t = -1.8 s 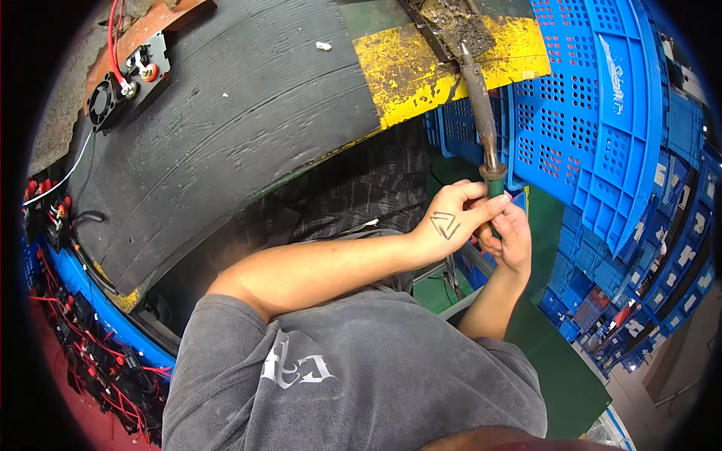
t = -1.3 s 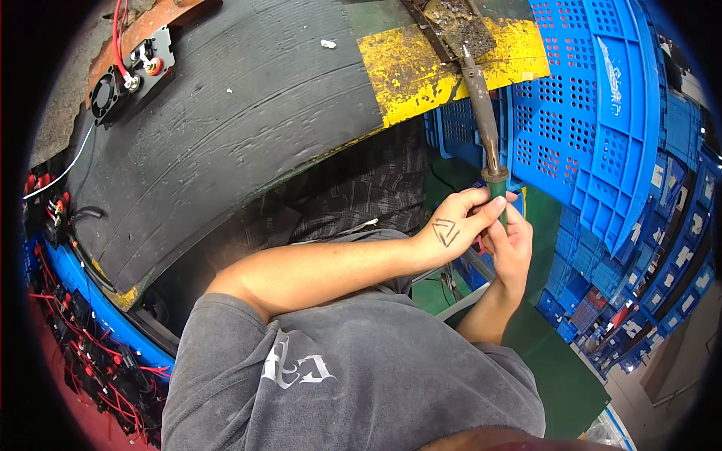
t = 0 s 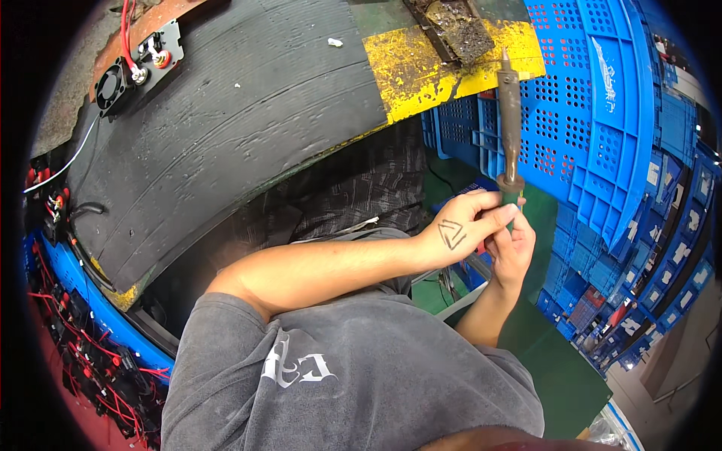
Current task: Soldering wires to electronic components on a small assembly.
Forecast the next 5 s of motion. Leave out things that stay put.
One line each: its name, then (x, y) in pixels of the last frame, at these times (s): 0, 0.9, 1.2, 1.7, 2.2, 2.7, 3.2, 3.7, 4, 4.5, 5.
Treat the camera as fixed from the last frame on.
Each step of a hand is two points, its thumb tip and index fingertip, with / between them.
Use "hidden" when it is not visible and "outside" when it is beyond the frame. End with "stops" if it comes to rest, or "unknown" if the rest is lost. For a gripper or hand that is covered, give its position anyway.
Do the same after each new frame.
green-handled soldering iron: (511, 156) (511, 222) (530, 209) (534, 161) (526, 160) (528, 159) (529, 155) (440, 96) (380, 78) (376, 69) (366, 70)
black fan panel with red wires: (137, 70) (137, 70) (137, 70) (137, 70) (137, 70) (137, 70) (137, 70) (137, 70) (137, 70) (133, 132) hidden
left hand: (510, 212)/(516, 213) (502, 275)/(481, 278) (443, 324)/(458, 298) (150, 165)/(192, 166) (127, 147)/(158, 157) (123, 149)/(158, 161) (118, 150)/(156, 150) (71, 214)/(79, 192) (99, 165)/(74, 137) (150, 177)/(112, 126) unknown
right hand: (499, 220)/(492, 208) (461, 295)/(514, 254) (537, 294)/(543, 231) (583, 212)/(564, 181) (573, 203)/(557, 178) (575, 203)/(559, 178) (574, 208)/(560, 182) (535, 152)/(497, 115) (485, 117)/(437, 82) (484, 124)/(437, 92) (472, 113)/(424, 85)

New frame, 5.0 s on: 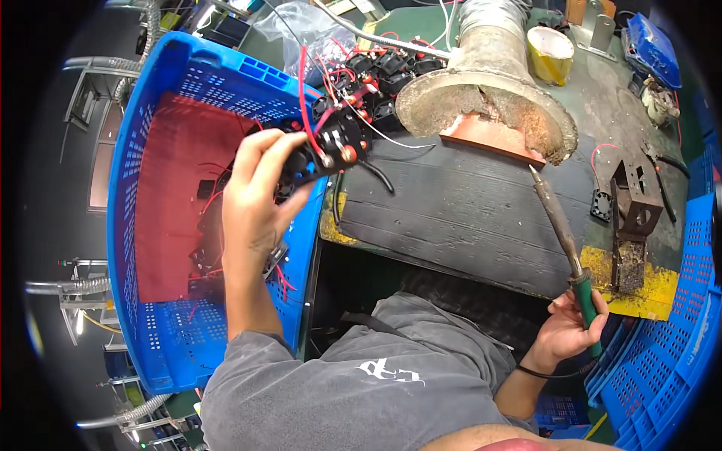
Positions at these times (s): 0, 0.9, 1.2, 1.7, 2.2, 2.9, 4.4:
green-handled soldering iron: (574, 259) (575, 257) (584, 255) (587, 249) (585, 250) (591, 258) (594, 282)
black fan panel with red wires: (322, 152) (378, 88) (390, 97) stops
black fan panel with red wires: hidden hidden hidden (260, 173) (230, 159) (394, 193) (493, 168)
left hand: (307, 182)/(303, 137) (390, 101)/(369, 74) (378, 117)/(365, 90) (263, 188)/(259, 160) (223, 157)/(217, 140) (374, 208)/(393, 167) (480, 185)/(482, 172)
right hand: (605, 320)/(594, 288) (607, 317)/(595, 283) (612, 316)/(600, 282) (615, 317)/(604, 282) (614, 317)/(603, 281) (617, 322)/(609, 286) (615, 354)/(609, 317)

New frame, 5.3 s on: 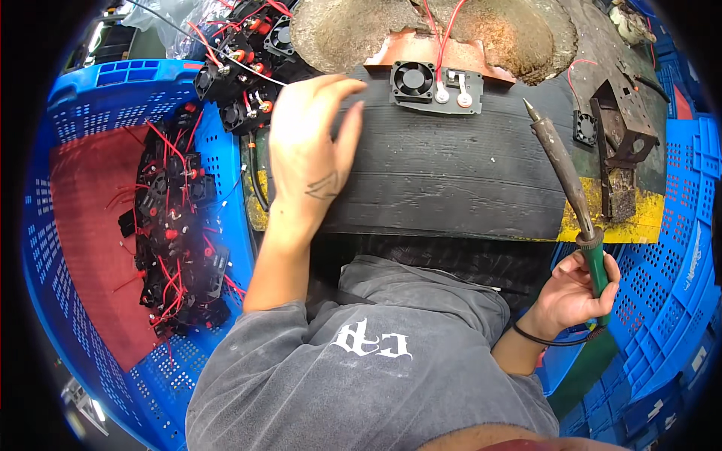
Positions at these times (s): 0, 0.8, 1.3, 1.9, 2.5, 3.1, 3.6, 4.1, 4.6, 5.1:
green-handled soldering iron: (583, 218) (597, 198) (595, 194) (578, 200) (581, 207) (586, 203) (589, 210) (585, 206) (570, 176) (572, 172)
length of solder wire: (237, 63) (286, 73) (256, 67) (148, 71) (167, 62) (202, 71) (205, 86) (251, 89) (294, 82) (310, 85)
left hand: (357, 108)/(361, 86) (402, 110)/(407, 94) (381, 116)/(377, 94) (339, 150)/(374, 111) (336, 150)/(363, 130) (392, 190)/(401, 181) (366, 146)/(383, 123) (392, 116)/(400, 90) (397, 114)/(406, 89) (401, 121)/(410, 91)
right hand: (619, 290)/(607, 251) (640, 282)/(627, 237) (639, 273)/(626, 230) (620, 271)/(605, 234) (619, 268)/(605, 235) (623, 272)/(611, 236) (628, 283)/(617, 242) (633, 285)/(619, 239) (639, 240)/(612, 197) (647, 235)/(616, 190)

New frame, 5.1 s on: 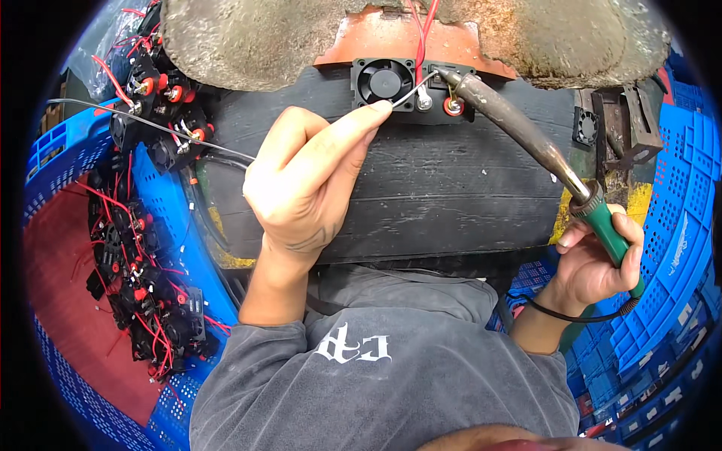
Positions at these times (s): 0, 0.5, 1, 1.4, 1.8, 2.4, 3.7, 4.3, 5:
green-handled soldering iron: (571, 180) (576, 179) (575, 182) (576, 178) (578, 174) (579, 183) (586, 178) (582, 179) (580, 188)
length of solder wire: (228, 151) (233, 153) (233, 150) (235, 149) (237, 147) stops
left hand: (368, 135)/(378, 101) (367, 134)/(379, 101) (371, 138)/(387, 105) (371, 132)/(387, 100) (378, 124)/(390, 94) (378, 133)/(394, 103) (370, 132)/(384, 108) (376, 127)/(388, 104) (373, 134)/(377, 112)

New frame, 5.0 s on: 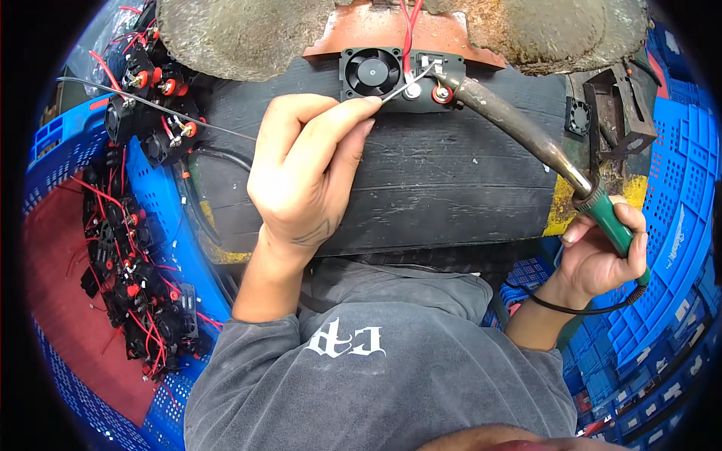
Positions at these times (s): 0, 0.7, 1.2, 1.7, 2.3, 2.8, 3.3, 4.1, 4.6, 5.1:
left hand: (364, 123)/(368, 100) (366, 124)/(371, 102) (369, 124)/(374, 101) (370, 124)/(379, 99) (369, 127)/(383, 104) (365, 126)/(372, 102) stops

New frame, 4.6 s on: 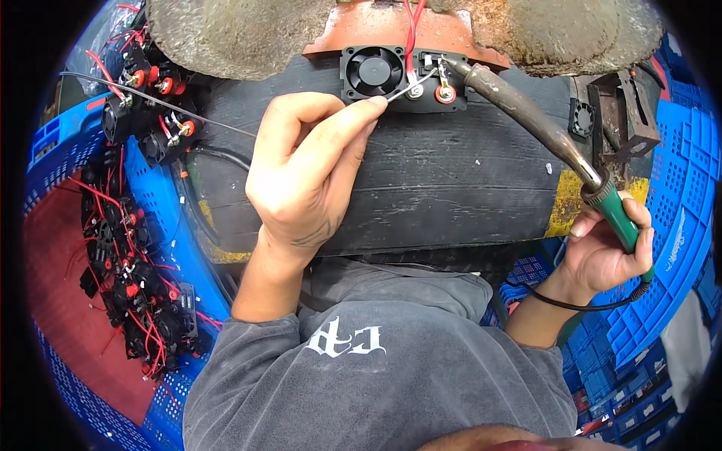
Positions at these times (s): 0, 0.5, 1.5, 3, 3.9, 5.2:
green-handled soldering iron: (584, 170) (581, 171) (583, 169) (593, 218) (601, 261) (589, 268)
black fan panel with red wires: (404, 78) (404, 78) (404, 78) (404, 78) (422, 92) (468, 175)
length of solder wire: (231, 127) (231, 127) (231, 128) (175, 131) stops
left hand: (361, 122)/(375, 96) (364, 123)/(371, 99) (362, 123)/(370, 101) (320, 125)/(330, 90) (388, 117)/(407, 51) (432, 202)/(456, 142)
right hand: (652, 239)/(627, 196) (650, 238)/(625, 192) (651, 234)/(628, 191) (627, 281)/(620, 251) (611, 306)/(612, 284) (599, 317)/(600, 292)

